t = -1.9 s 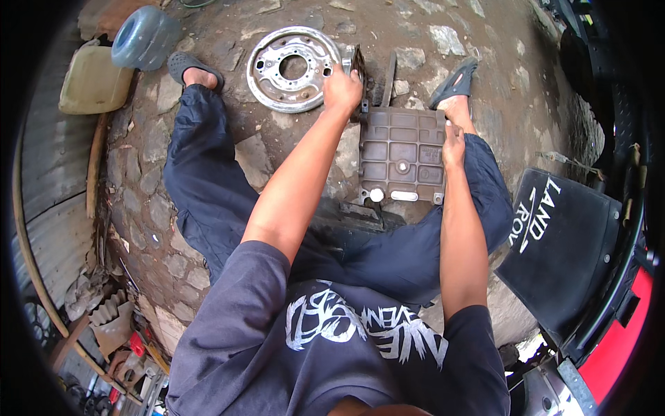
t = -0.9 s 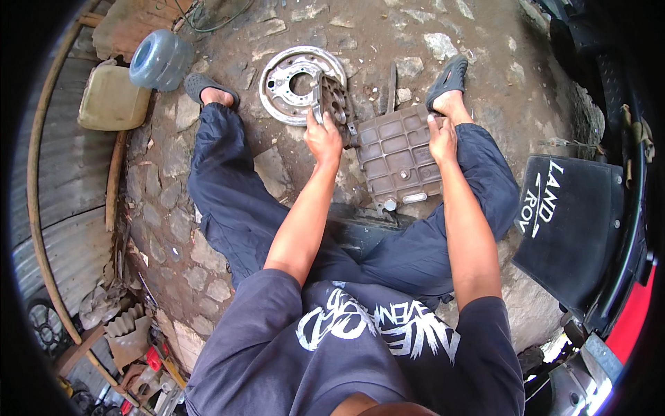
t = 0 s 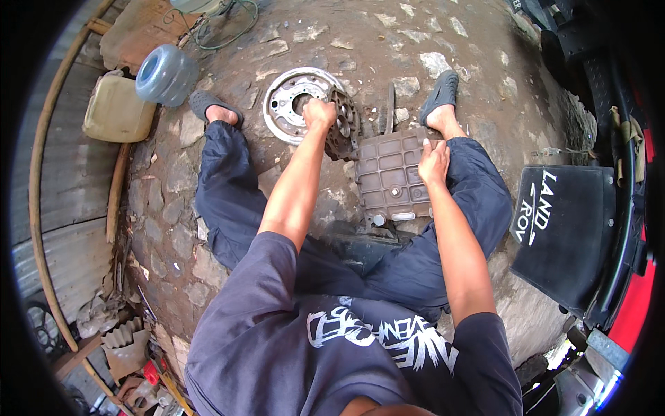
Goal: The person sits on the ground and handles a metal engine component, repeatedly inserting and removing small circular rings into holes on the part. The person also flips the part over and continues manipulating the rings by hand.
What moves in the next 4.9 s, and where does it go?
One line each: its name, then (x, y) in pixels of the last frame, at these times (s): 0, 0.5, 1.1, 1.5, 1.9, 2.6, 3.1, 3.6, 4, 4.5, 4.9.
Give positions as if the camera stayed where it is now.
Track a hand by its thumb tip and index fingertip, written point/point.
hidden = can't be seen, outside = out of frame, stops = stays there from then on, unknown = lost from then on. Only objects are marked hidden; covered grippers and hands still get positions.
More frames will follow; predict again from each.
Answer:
ribbed metal gearbox housing: (395, 175) (395, 172) (396, 168) (392, 170) (392, 169) (397, 170) (386, 176) (365, 182) (331, 181) (348, 179) (345, 178)
metal end plate with two large holes: (342, 125) (328, 116) (333, 147) (328, 154) (346, 188) (360, 181) (347, 180) (331, 191) (315, 180) (342, 178) (338, 178)
left hand: (330, 104)/(320, 109) (333, 143)/(315, 139) (307, 179)/(308, 166) (317, 109)/(320, 110) (330, 171)/(325, 163) (362, 206)/(356, 195) (341, 194)/(332, 189) (327, 182)/(325, 177) (301, 184)/(288, 173) (323, 181)/(305, 172) (308, 174)/(295, 168)
right hand: (424, 140)/(433, 145) (430, 136)/(438, 141) (428, 127)/(436, 131) (423, 126)/(432, 129) (421, 124)/(430, 129) (429, 129)/(438, 135) (419, 137)/(429, 141) (376, 144)/(386, 150) (312, 163)/(317, 166) (379, 136)/(379, 138) (392, 143)/(379, 142)

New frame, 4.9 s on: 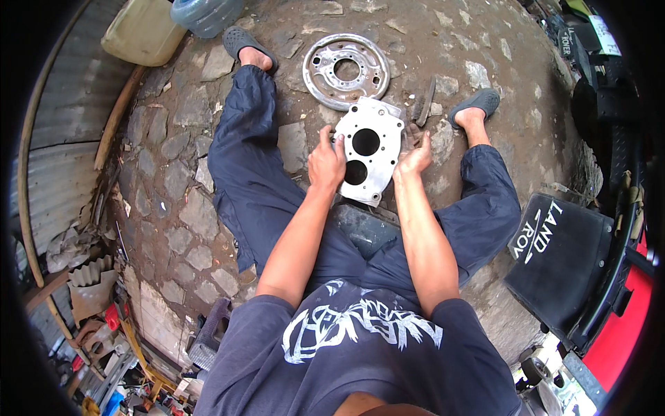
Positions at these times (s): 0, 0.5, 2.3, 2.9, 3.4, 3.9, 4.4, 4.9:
ribbed metal gearbox housing: (374, 152) (345, 139) (396, 169) (377, 157) (348, 166) (348, 156) (326, 159) (318, 167)
metal end plate with two large holes: (366, 150) (308, 132) (390, 165) (375, 154) (345, 162) hidden hidden hidden
left hand: (341, 137)/(327, 127) (318, 143)/(310, 131) (374, 160)/(358, 146) (354, 129)/(345, 132) (308, 128)/(304, 132) (292, 153)/(281, 134) (282, 152)/(262, 162) (272, 169)/(266, 165)
right hand: (428, 132)/(415, 127) (380, 119)/(369, 118) (443, 139)/(439, 139) (426, 121)/(423, 125) (400, 136)/(396, 140) (318, 153)/(319, 152) (361, 107)/(365, 108) (355, 113)/(355, 115)

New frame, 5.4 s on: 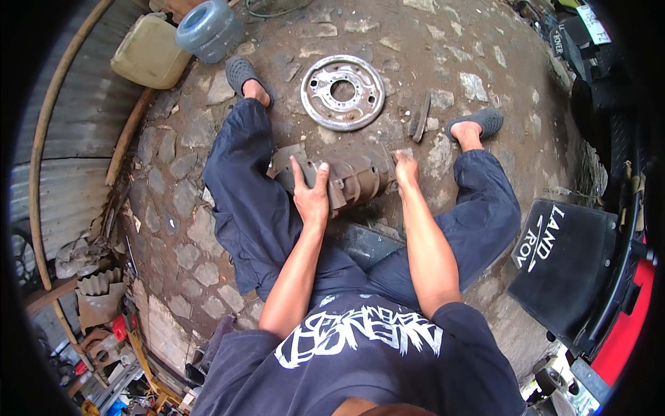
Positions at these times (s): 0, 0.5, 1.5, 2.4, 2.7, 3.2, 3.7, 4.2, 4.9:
ribbed metal gearbox housing: (355, 175) (342, 183) (330, 183) (370, 166) (371, 172) stops
metal end plate with two large holes: hidden hidden (380, 186) (413, 171) (418, 177) (418, 177) (418, 177) (418, 177) (422, 164)
left hand: (325, 166)/(292, 157) (297, 156)/(292, 149) (275, 155)/(286, 146) (331, 144)/(325, 145) (336, 147)/(319, 131) (313, 112)/(308, 101) (334, 87)/(324, 79) (343, 102)/(331, 88) (360, 174)/(349, 150)
right hand: (395, 150)/(397, 156) (391, 152)/(396, 161) (387, 139)/(375, 143) (432, 127)/(426, 131) (428, 94)/(429, 88) (428, 112)/(429, 103) (417, 82)/(418, 77) (400, 139)/(399, 124) (394, 171)/(399, 162)

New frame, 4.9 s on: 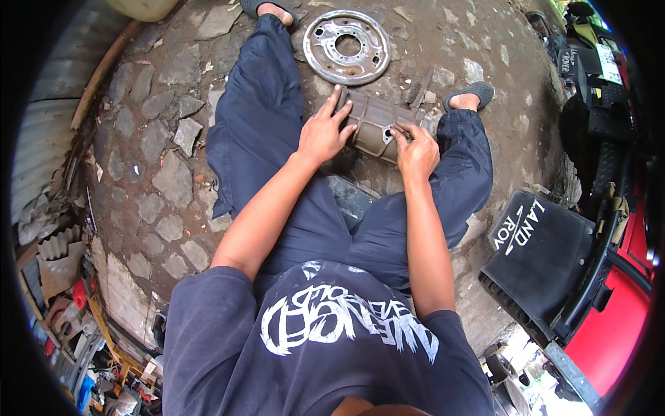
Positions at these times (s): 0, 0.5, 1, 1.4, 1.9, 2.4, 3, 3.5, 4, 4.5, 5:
left hand: (357, 130)/(349, 103) (366, 138)/(351, 99) stops
right hand: (395, 132)/(402, 124) (396, 136)/(403, 131) (396, 134)/(403, 131) (399, 137)/(405, 132) (395, 136)/(402, 131) stops

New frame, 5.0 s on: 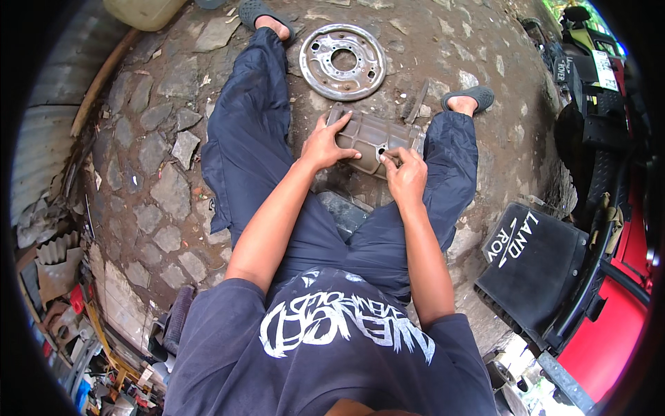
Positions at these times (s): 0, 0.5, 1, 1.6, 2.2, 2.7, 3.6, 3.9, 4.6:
ribbed metal gearbox housing: (371, 141) (372, 142) (372, 142) (378, 153) (365, 141) stops
metal end plate with two large holes: (417, 145) (419, 143) (419, 147) (423, 162) (423, 162) (407, 153) stops
right hand: (388, 156)/(394, 153) (390, 156)/(395, 149) (390, 158)/(396, 149) (396, 152)/(397, 144) (434, 130)/(431, 122) (402, 123)/(408, 118) (402, 126)/(403, 123) stops

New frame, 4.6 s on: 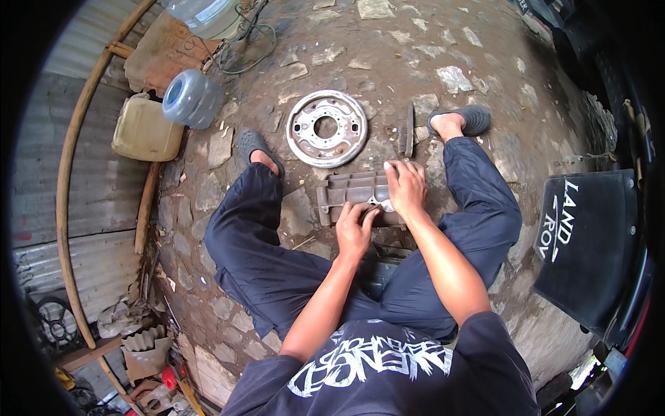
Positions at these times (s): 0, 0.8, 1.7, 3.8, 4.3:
left hand: (375, 211)/(368, 207) (381, 206)/(368, 213) (381, 203)/(370, 204) (390, 208)/(381, 209) (389, 199)/(379, 202)
right hand: (387, 165)/(390, 164) (397, 161)/(395, 159) (399, 152)/(385, 160) (406, 159)/(408, 150) (406, 152)/(409, 143)

